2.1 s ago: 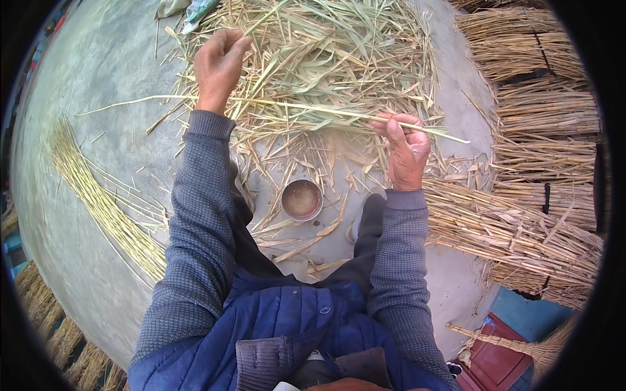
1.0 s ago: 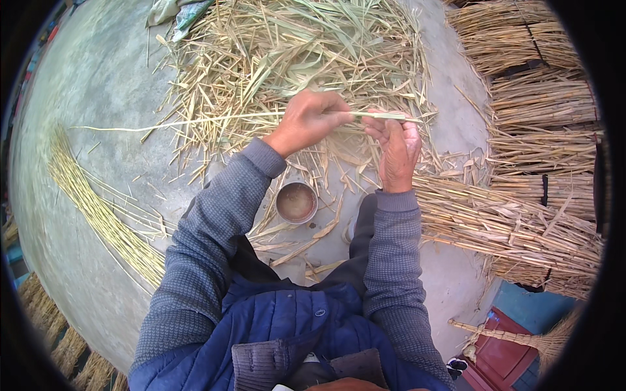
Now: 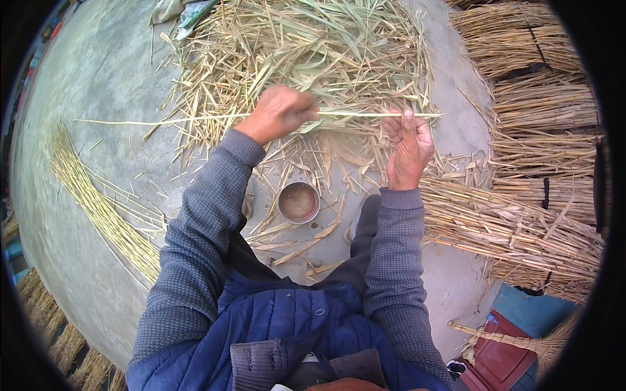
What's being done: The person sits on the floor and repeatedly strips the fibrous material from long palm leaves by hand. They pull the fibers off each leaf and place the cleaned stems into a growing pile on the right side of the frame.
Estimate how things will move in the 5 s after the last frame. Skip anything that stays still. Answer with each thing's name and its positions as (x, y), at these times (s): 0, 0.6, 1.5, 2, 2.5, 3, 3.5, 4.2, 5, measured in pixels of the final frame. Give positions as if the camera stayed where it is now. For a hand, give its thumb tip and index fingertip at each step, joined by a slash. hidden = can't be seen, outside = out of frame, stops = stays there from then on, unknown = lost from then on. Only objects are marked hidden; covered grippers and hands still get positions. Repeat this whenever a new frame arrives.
long tan reed stalk: hidden hidden hidden hidden hidden (485, 162) (437, 141) (408, 136) (406, 119)
left hand: (314, 117)/(309, 112) (313, 121)/(310, 115) (131, 301)/(130, 290) (153, 244)/(150, 244) (165, 245)/(161, 244) (175, 187)/(169, 186) (314, 129)/(314, 111) (255, 70)/(253, 73) (278, 116)/(276, 108)
right hand: (411, 112)/(403, 114) (362, 119)/(365, 117) (373, 99)/(387, 92) (435, 172)/(436, 172) (475, 182)/(479, 185) (465, 154)/(465, 151) (400, 130)/(400, 124) (375, 130)/(374, 125) (398, 112)/(394, 107)

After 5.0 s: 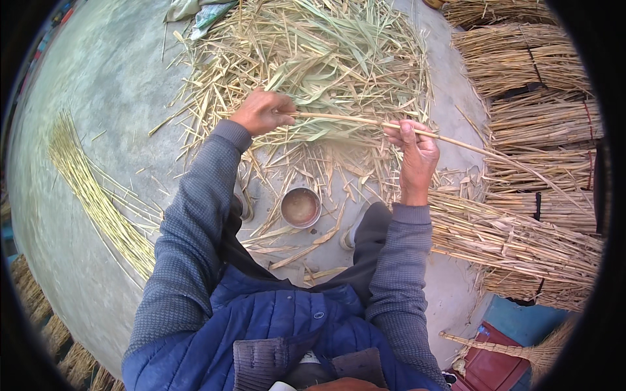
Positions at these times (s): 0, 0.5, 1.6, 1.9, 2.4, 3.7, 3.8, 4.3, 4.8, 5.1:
long tan reed stalk: (411, 130) (403, 125) (388, 129) (387, 125) (386, 126) (367, 121) (355, 121) (350, 120) (347, 112) (350, 119)
left hand: (294, 120)/(292, 113) (321, 122)/(319, 118) (292, 98)/(286, 89) (310, 122)/(309, 116) (275, 75)/(275, 76) (325, 129)/(320, 121) (341, 130)/(335, 125) (342, 127)/(335, 122) (319, 120)/(316, 114) (303, 94)/(299, 95)
right hand: (405, 123)/(401, 119) (397, 116)/(392, 117) (387, 119)/(382, 123) (388, 115)/(382, 119) (391, 118)/(386, 119) (379, 120)/(374, 119) (363, 121)/(358, 119) (374, 116)/(370, 116) (384, 117)/(384, 117) (387, 118)/(386, 118)

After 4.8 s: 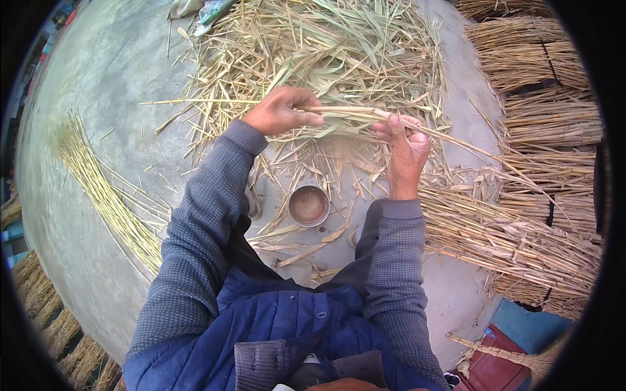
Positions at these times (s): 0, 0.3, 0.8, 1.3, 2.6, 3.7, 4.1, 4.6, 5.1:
left hand: (323, 119)/(320, 112) (305, 92)/(301, 93) (312, 117)/(310, 103) (306, 89)/(295, 72) (287, 113)/(281, 109) (325, 110)/(321, 105) (302, 81)/(291, 65) (297, 110)/(291, 106) (353, 123)/(348, 116)
right hand: (393, 116)/(393, 115) (396, 117)/(395, 116) (412, 115)/(408, 117) (402, 114)/(395, 121) (432, 118)/(430, 115) (411, 118)/(410, 114) (410, 120)/(410, 116) (439, 124)/(434, 123) (396, 114)/(390, 117)

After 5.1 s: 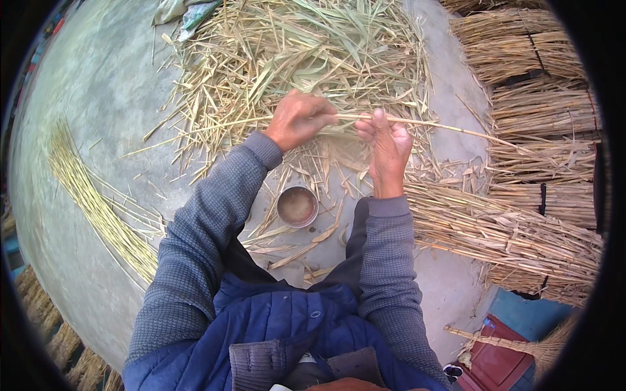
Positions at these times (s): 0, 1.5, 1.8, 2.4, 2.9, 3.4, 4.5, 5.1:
long tan reed stalk: (342, 116) (348, 108) (340, 109) (341, 113) (341, 114) (338, 107) (319, 114) (329, 110)
left hand: (335, 122)/(330, 115) (320, 109)/(314, 101) (308, 110)/(302, 101) (337, 116)/(330, 108) (317, 101)/(310, 79) (302, 108)/(296, 104) (354, 122)/(348, 116) (309, 71)/(307, 71)
right hand: (379, 111)/(373, 114) (386, 114)/(381, 115) (396, 116)/(390, 116) (376, 113)/(367, 117) (377, 112)/(368, 117) (396, 113)/(389, 114) (395, 115)/(385, 116) (399, 119)/(391, 118)

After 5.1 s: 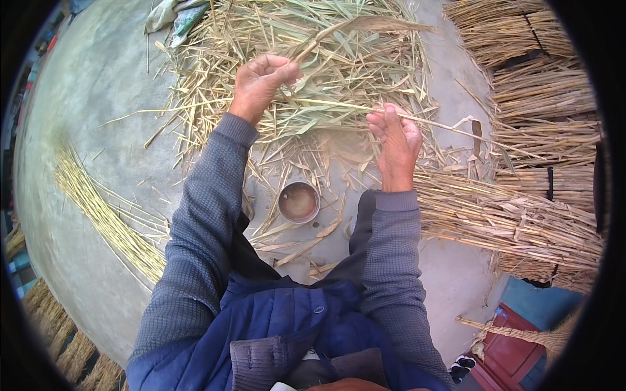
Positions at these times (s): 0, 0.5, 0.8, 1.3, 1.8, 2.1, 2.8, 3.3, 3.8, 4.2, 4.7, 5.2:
long tan reed stalk: (318, 103) (310, 102) (303, 97) (301, 104) (304, 117) (296, 112) (280, 89) (275, 96) (284, 105) (272, 95) (274, 96) (273, 104)
left hand: (293, 66)/(291, 66) (305, 95)/(296, 83) (291, 100)/(286, 99) (336, 114)/(331, 107) (307, 76)/(304, 74) (276, 76)/(265, 63) (274, 92)/(270, 89) (326, 104)/(321, 98) (248, 50)/(244, 47) (303, 102)/(294, 100) (274, 103)/(263, 96) (280, 76)/(275, 78)
right hand: (390, 106)/(384, 107) (374, 103)/(370, 101) (387, 101)/(385, 103) (364, 107)/(358, 104) (368, 113)/(362, 113) (371, 108)/(366, 112) (382, 104)/(380, 100) (366, 102)/(364, 102) (378, 109)/(376, 105) (376, 102)/(374, 98) (382, 102)/(381, 96) (376, 102)/(376, 96)

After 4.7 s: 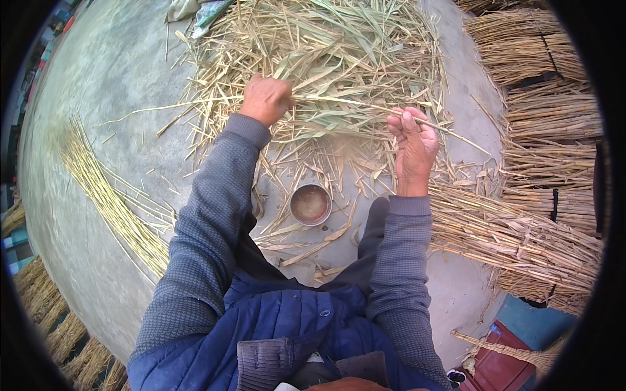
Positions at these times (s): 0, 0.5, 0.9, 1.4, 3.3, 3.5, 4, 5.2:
long tan reed stalk: (301, 97) (301, 105) (286, 93) (286, 105) (285, 104) (283, 105) (286, 101) (271, 108)
left hand: (300, 104)/(288, 96) (311, 78)/(304, 79) (324, 103)/(318, 96) (357, 104)/(351, 101) (320, 81)/(316, 85) (351, 111)/(345, 100) (349, 112)/(342, 109) (339, 114)/(330, 112)
right hand: (407, 114)/(406, 108) (403, 114)/(402, 108) (410, 112)/(405, 107) (393, 113)/(388, 110) (409, 115)/(406, 110) (400, 115)/(396, 110) (397, 113)/(391, 111) (409, 115)/(406, 107)

